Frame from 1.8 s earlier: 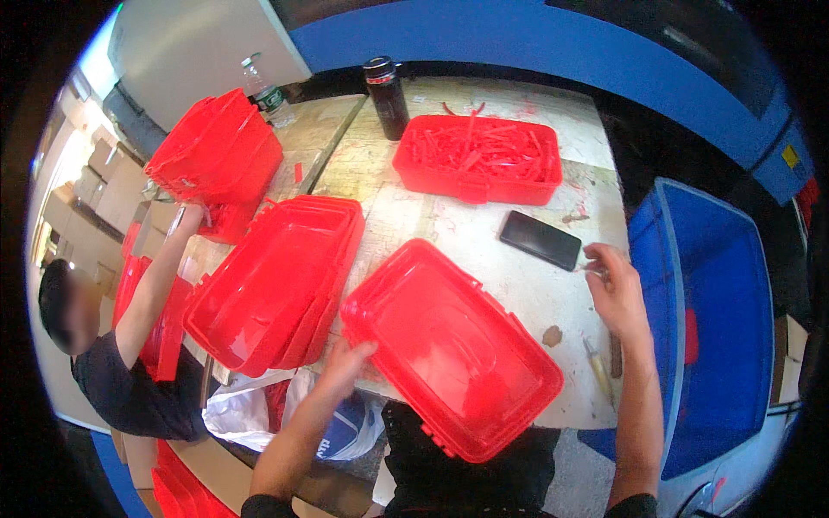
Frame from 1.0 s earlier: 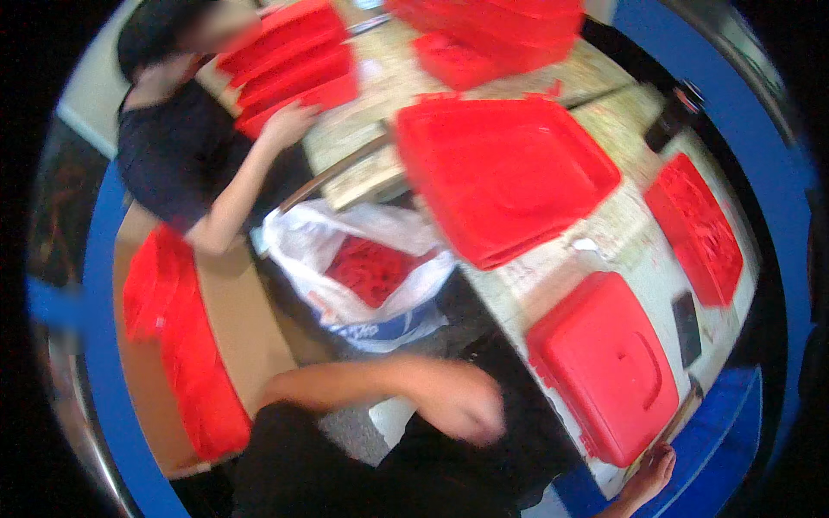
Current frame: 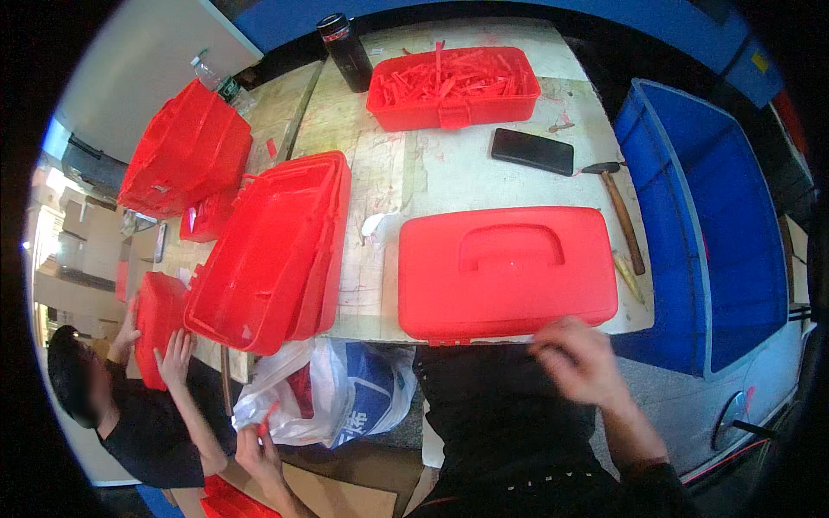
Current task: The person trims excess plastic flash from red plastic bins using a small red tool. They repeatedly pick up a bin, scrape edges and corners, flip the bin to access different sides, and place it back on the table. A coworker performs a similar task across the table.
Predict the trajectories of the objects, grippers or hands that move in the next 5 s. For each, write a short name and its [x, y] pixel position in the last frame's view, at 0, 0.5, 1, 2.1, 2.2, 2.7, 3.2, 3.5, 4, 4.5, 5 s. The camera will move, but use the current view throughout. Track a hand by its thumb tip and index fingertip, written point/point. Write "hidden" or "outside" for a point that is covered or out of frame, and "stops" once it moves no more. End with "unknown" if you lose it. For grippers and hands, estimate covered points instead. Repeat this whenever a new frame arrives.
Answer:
red plastic toolbox lid: [506, 273] [506, 273] [502, 288] [501, 383] [489, 388] [465, 319] [502, 342] [506, 338] [491, 367] [475, 417] [497, 427]
red plastic carry handle: [266, 421] [609, 333] [527, 214] [625, 359] [621, 347] [657, 312] [591, 352] [589, 351] [556, 392] [547, 421] [555, 410]
left hand: [268, 428]/[262, 425] [488, 296]/[494, 257] [396, 233]/[406, 235] [514, 363]/[503, 342] [508, 394]/[512, 371] [361, 336]/[391, 305] [459, 363]/[475, 345] [460, 367]/[478, 354] [552, 275]/[554, 277] [516, 318]/[509, 326] [515, 353]/[518, 348]
right hand: [543, 359]/[536, 345] [596, 322]/[586, 292] [523, 217]/[524, 225] [623, 366]/[621, 351] [625, 355]/[620, 344] [650, 308]/[635, 302] [588, 342]/[580, 347] [583, 354]/[577, 355] [556, 408]/[555, 411] [537, 455]/[548, 440] [550, 430]/[558, 425]

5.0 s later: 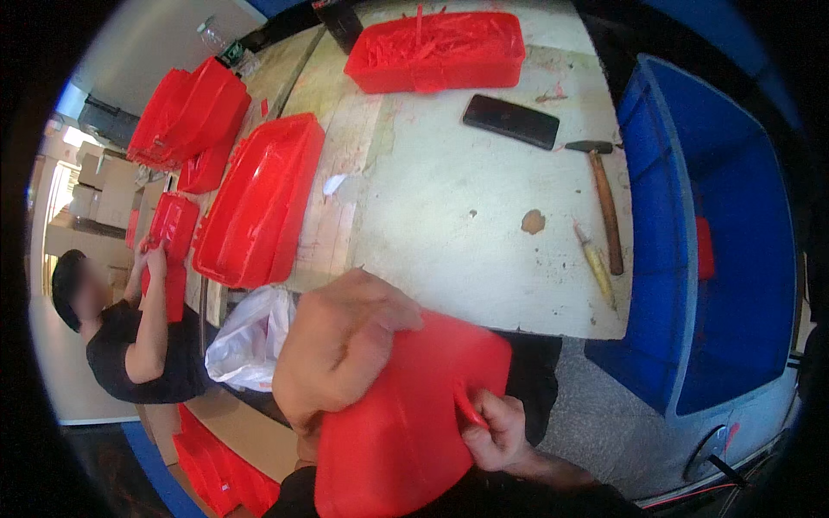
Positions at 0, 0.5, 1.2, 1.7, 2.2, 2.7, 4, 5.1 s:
red plastic toolbox lid: [408, 408] [367, 323] [378, 309] [379, 308] [375, 306] [379, 308] [673, 246] hidden
red plastic toolbox lid: [256, 201] [256, 201] [256, 201] [256, 201] [256, 201] [256, 201] [251, 192] [429, 271]
red plastic carry handle: [469, 407] [435, 336] [412, 320] [431, 332] [432, 332] [429, 332] hidden hidden
yellow-handled trimming knife: [596, 265] [596, 265] [491, 323] [461, 332] [456, 332] [468, 335] [550, 230] [550, 230]
left hand: [383, 331]/[405, 327] [368, 401]/[349, 316] [323, 301]/[350, 272] [347, 322]/[361, 281] [349, 325]/[365, 290] [342, 325]/[357, 282] [280, 162]/[268, 166] [331, 283]/[321, 246]
right hand: [456, 427]/[470, 423] [437, 369]/[443, 288] [508, 316]/[507, 311] [464, 331]/[475, 332] [464, 340]/[467, 335] [470, 347]/[479, 341] [651, 267]/[654, 242] [491, 283]/[487, 279]

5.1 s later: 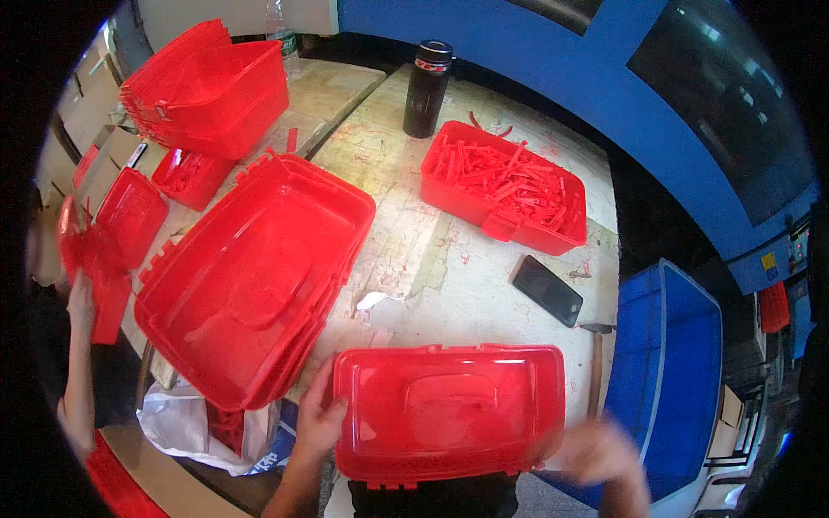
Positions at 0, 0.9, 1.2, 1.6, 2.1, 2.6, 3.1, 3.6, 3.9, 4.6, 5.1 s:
red plastic toolbox lid: [449, 413] [465, 423] [448, 408] [437, 431] [447, 427] [462, 433] [467, 438] [474, 456] stops
thin red plastic strip: hidden [613, 363] [587, 445] [573, 450] [587, 437] hidden hidden hidden hidden hidden hidden
thin red plastic strip: hidden hidden hidden hidden hidden hidden [570, 189] [573, 416] [603, 440] [508, 387] [503, 376]
left hand: [342, 404]/[335, 360] [479, 387]/[491, 357] [474, 354]/[469, 339] [452, 378]/[453, 360] [446, 372]/[451, 346] [476, 388]/[483, 366] [499, 381]/[504, 351] [540, 398]/[538, 415] [561, 425]/[566, 407] [480, 372]/[484, 351] [489, 380]/[480, 360]
right hand: [542, 452]/[532, 446] [635, 337]/[611, 341] [610, 423]/[596, 424] [586, 436]/[575, 435] [605, 428]/[585, 424] [546, 202]/[538, 192] [568, 199]/[567, 206] [583, 450]/[585, 414] [605, 445]/[602, 440] [515, 393]/[526, 396] [513, 383]/[521, 391]

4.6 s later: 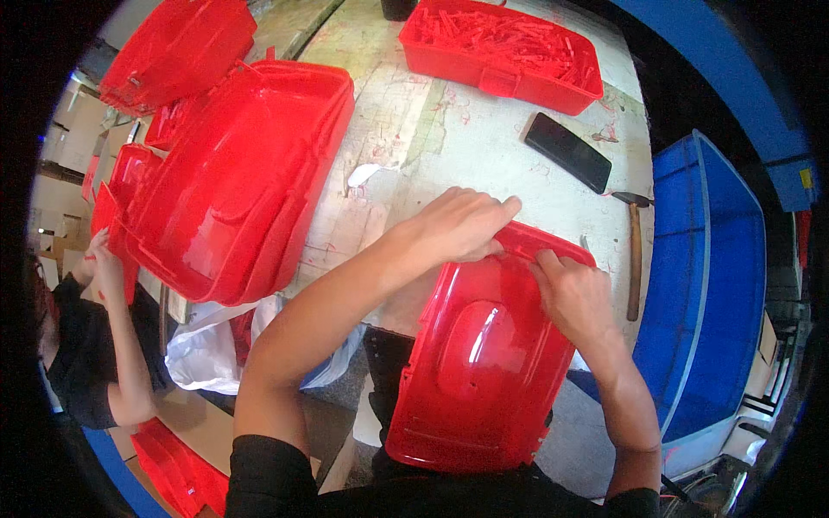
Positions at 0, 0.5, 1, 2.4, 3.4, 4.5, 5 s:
thin red plastic strip: [528, 262] [522, 248] [549, 262] [576, 230] [589, 231] [594, 261] [591, 262]
left hand: [495, 244]/[496, 219] [506, 254]/[494, 230] [496, 239]/[488, 227] [497, 222]/[492, 212] [505, 217]/[497, 210] [495, 217]/[497, 211] [489, 218]/[497, 213]
right hand: [538, 268]/[552, 273] [535, 257]/[545, 266] [532, 254]/[539, 263] [531, 220]/[534, 227] [526, 219]/[528, 220] [520, 219]/[541, 219] [514, 218]/[537, 219]

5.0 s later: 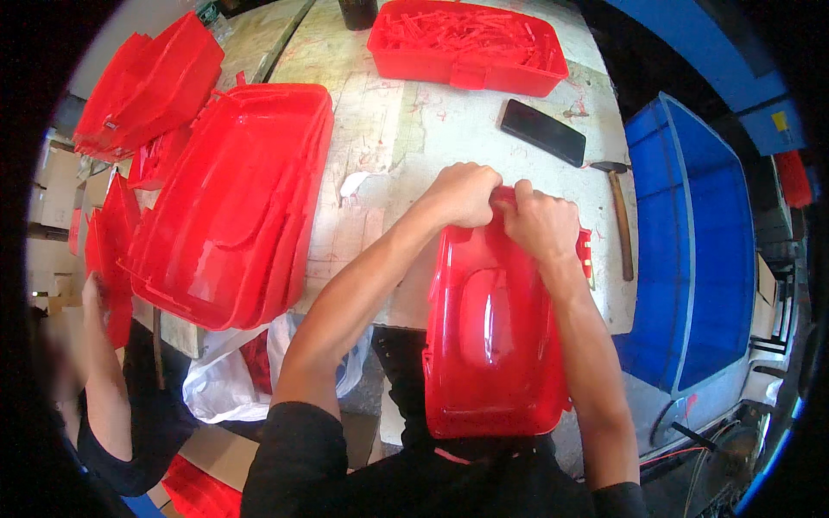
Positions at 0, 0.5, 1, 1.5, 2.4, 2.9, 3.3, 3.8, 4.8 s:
red plastic toolbox lid: [501, 317] [494, 320] [497, 312] [501, 311] [505, 306] [472, 276] [489, 235] [486, 239] [493, 266]
thin red plastic strip: [580, 232] [574, 221] [495, 222] [488, 214] hidden hidden hidden hidden hidden
thin red plastic strip: hidden hidden hidden hidden hidden hidden [596, 109] [551, 39] hidden
left hand: [478, 206]/[485, 200] [478, 210]/[476, 197] [473, 206]/[462, 197] [472, 205]/[464, 199] [489, 200]/[484, 181] [427, 184]/[430, 156] [381, 211]/[361, 180] [427, 181]/[408, 167] [428, 203]/[409, 162]
right hand: [502, 202]/[523, 199] [491, 199]/[513, 196] [502, 225]/[519, 226] [509, 220]/[516, 222] [530, 185]/[536, 184] [523, 33]/[519, 30] [630, 83]/[611, 77] [560, 23]/[557, 23] outside

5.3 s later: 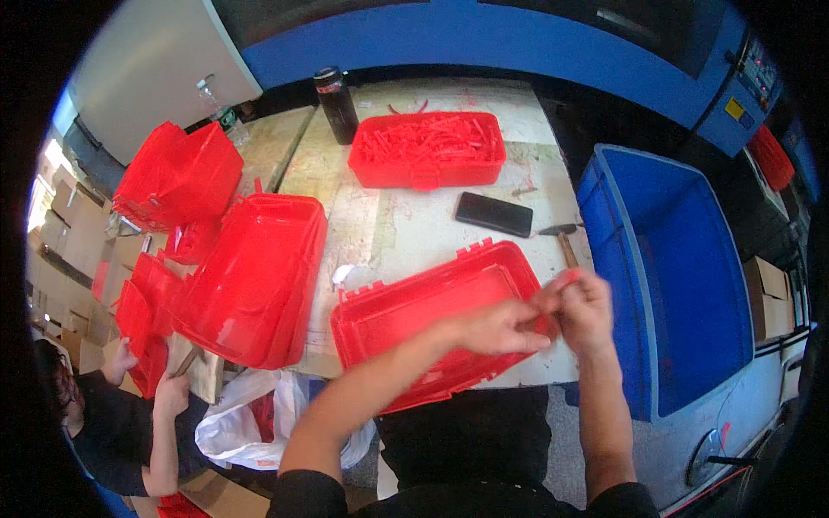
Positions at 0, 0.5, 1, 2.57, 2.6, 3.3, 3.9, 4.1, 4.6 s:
red plastic toolbox lid: [440, 324] [442, 372] [475, 363] [460, 366] [459, 366] [457, 364] [462, 361] stops
thin red plastic strip: [551, 300] [514, 286] [523, 268] [519, 269] [520, 273] [522, 291] [527, 278] [527, 288] [524, 280]
left hand: [539, 324]/[548, 321] [448, 275]/[442, 263] [450, 286]/[448, 271] [438, 280]/[435, 274] [439, 280]/[435, 274] [442, 277]/[443, 271] [448, 275]/[445, 267] [448, 275]/[444, 266] [443, 276]/[432, 272]
right hand: [563, 282]/[553, 280] [523, 294]/[528, 291] [474, 286]/[483, 283] [466, 276]/[470, 276] [465, 277]/[470, 277] [467, 278]/[473, 278] [469, 272]/[474, 273] [471, 279]/[479, 281] [466, 275]/[472, 277]

